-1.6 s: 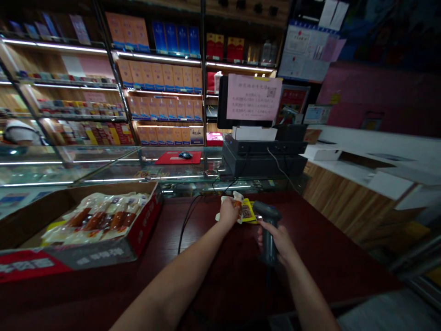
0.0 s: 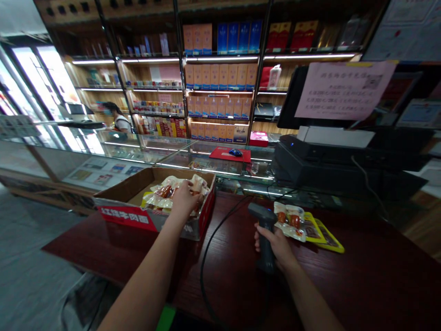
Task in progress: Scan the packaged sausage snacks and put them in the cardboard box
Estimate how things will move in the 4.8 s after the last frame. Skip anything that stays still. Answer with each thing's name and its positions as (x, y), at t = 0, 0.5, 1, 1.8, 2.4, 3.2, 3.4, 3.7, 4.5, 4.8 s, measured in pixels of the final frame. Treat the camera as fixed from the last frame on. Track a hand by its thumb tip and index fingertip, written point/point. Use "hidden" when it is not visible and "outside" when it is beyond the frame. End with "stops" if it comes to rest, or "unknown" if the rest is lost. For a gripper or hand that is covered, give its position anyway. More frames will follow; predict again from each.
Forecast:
black handheld barcode scanner: (265, 232) (270, 229) (268, 231) (307, 238) (353, 253) (263, 230) (262, 231) (265, 233) (267, 232) (269, 232)
white sausage snack packet: (196, 192) (226, 194) (231, 211) (262, 213) (285, 215) stops
white sausage snack packet: hidden hidden (200, 201) (200, 201) (200, 201) (200, 201) (199, 194) (199, 194) (221, 185) (232, 210)
left hand: (198, 195)/(194, 186) (222, 190)/(220, 190) (230, 204)/(227, 204) (260, 212)/(259, 208) (282, 215)/(286, 212) (199, 196)/(197, 194) (199, 201)/(197, 198) (197, 200)/(196, 199) (225, 188)/(215, 184) (236, 210)/(231, 204)
right hand: (257, 225)/(257, 226) (263, 226)/(260, 223) (260, 226)/(259, 226) (296, 229)/(295, 232) (338, 240)/(337, 250) (255, 223)/(254, 224) (254, 225)/(254, 225) (257, 227)/(256, 227) (260, 227)/(257, 226) (263, 227)/(260, 224)

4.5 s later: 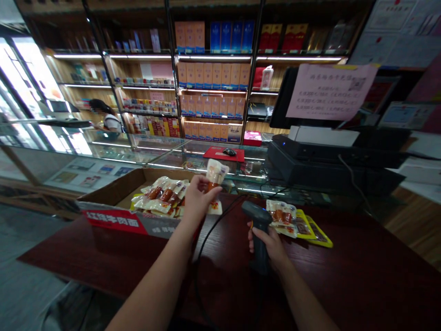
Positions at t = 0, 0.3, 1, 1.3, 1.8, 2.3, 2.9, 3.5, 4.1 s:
black handheld barcode scanner: (259, 231) (261, 231) (261, 231) (268, 231) (347, 255) (365, 262) (273, 232) (259, 229) (262, 230)
white sausage snack packet: (213, 186) (225, 210) (226, 211) (237, 213) (290, 213) (297, 216) (297, 220) stops
white sausage snack packet: hidden hidden hidden hidden hidden hidden (167, 195) (168, 194) (225, 210)
left hand: (218, 189)/(208, 185) (229, 210)/(224, 205) (230, 213)/(224, 207) (240, 213)/(233, 207) (292, 214)/(284, 208) (304, 220)/(296, 216) (217, 189)/(214, 185) (177, 197)/(168, 191) (231, 212)/(228, 207)
right hand: (252, 227)/(250, 225) (255, 226)/(253, 223) (253, 226)/(253, 227) (260, 223)/(259, 224) (332, 243)/(334, 253) (346, 248)/(348, 260) (264, 223)/(263, 225) (251, 224)/(251, 224) (254, 225)/(253, 224)

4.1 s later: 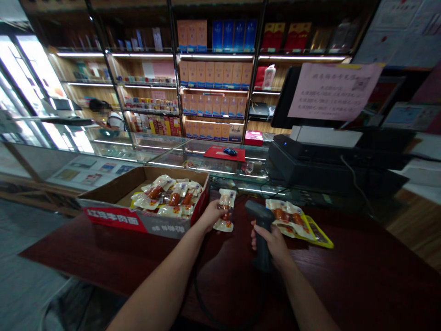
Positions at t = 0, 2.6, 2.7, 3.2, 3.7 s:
black handheld barcode scanner: (262, 230) (309, 238) (292, 233) (251, 225) (255, 226)
white sausage snack packet: (225, 210) (282, 218) stops
white sausage snack packet: hidden (175, 198) (175, 198) (171, 196) (196, 185)
left hand: (231, 211)/(228, 206) (258, 201)/(259, 195) (249, 197)/(250, 192) (181, 198)/(175, 197) (203, 187)/(196, 179)
right hand: (253, 225)/(253, 224) (297, 229)/(297, 232) (282, 226)/(281, 227) (243, 220)/(243, 220) (248, 222)/(248, 220)

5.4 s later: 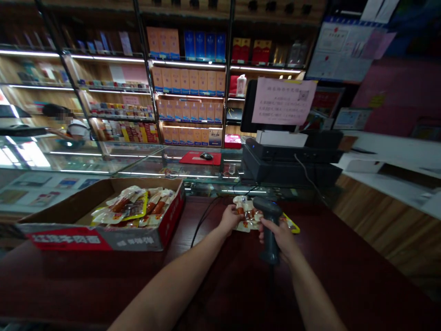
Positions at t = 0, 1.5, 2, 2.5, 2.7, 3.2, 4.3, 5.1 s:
black handheld barcode scanner: (270, 225) (233, 229) (235, 227) (232, 230) (232, 228) (234, 230) (275, 230) (219, 223)
white sausage snack packet: (122, 204) (122, 202) (196, 209) (202, 216) (202, 216) (203, 217) (246, 209) (242, 210)
left hand: (245, 216)/(239, 208) (131, 205)/(119, 201) (200, 211)/(193, 209) (206, 222)/(201, 217) (207, 222)/(201, 217) (208, 221)/(202, 218) (249, 211)/(241, 212) unknown
right hand: (260, 218)/(262, 222) (224, 224)/(225, 224) (227, 224)/(227, 222) (223, 226)/(225, 226) (224, 225)/(226, 225) (226, 225)/(227, 225) (265, 223)/(267, 228) (211, 219)/(212, 220)

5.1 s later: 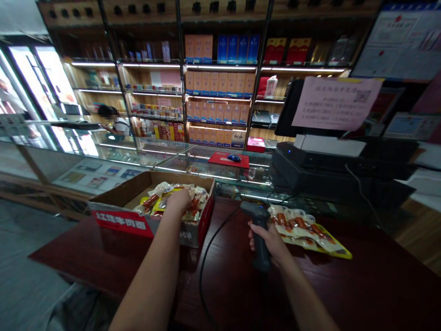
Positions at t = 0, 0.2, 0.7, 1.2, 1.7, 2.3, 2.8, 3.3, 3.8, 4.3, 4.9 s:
black handheld barcode scanner: (259, 230) (260, 232) (261, 232) (263, 230) (265, 231) (265, 231) (290, 234) (346, 257) (326, 250) (265, 234) (260, 234)
white sausage snack packet: (193, 202) (193, 203) (195, 199) (207, 184) (230, 209) (232, 209) (256, 214) (290, 213) (290, 221) stops
yellow snack packet: (164, 201) (164, 201) (164, 201) (164, 201) (164, 201) (164, 201) (164, 201) (164, 201) (164, 201) (164, 201) (175, 201)
right hand: (250, 224)/(250, 225) (251, 227)/(251, 228) (252, 227)/(252, 227) (256, 227)/(254, 225) (258, 226)/(256, 224) (258, 226)/(256, 225) (279, 226)/(280, 228) (330, 243)/(331, 250) (312, 238)/(314, 246) (255, 229)/(255, 230) (252, 229)/(251, 228)

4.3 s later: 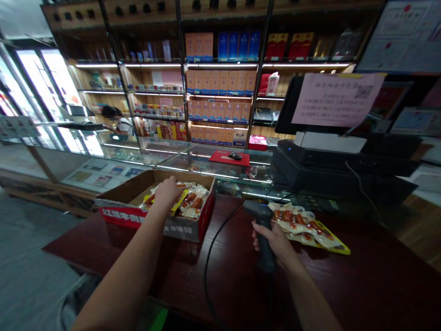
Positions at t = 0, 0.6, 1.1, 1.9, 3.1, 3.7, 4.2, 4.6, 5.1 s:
black handheld barcode scanner: (263, 229) (258, 229) (260, 229) (252, 237) (308, 246) (265, 228) (257, 228) (259, 227) (265, 224)
yellow snack packet: (175, 200) (176, 198) (195, 197) (226, 197) (260, 215) (250, 212) stops
white sausage snack packet: (197, 203) (197, 203) (197, 203) (197, 203) (197, 203) (197, 203) (199, 196) (213, 198) (230, 202)
left hand: (184, 188)/(177, 184) (172, 198)/(168, 198) unknown
right hand: (253, 224)/(253, 225) (249, 224)/(249, 224) (253, 228)/(249, 225) (243, 234)/(243, 233) (295, 236)/(295, 238) (255, 222)/(256, 224) (248, 224)/(248, 224) (251, 224)/(250, 224) (257, 221)/(256, 221)

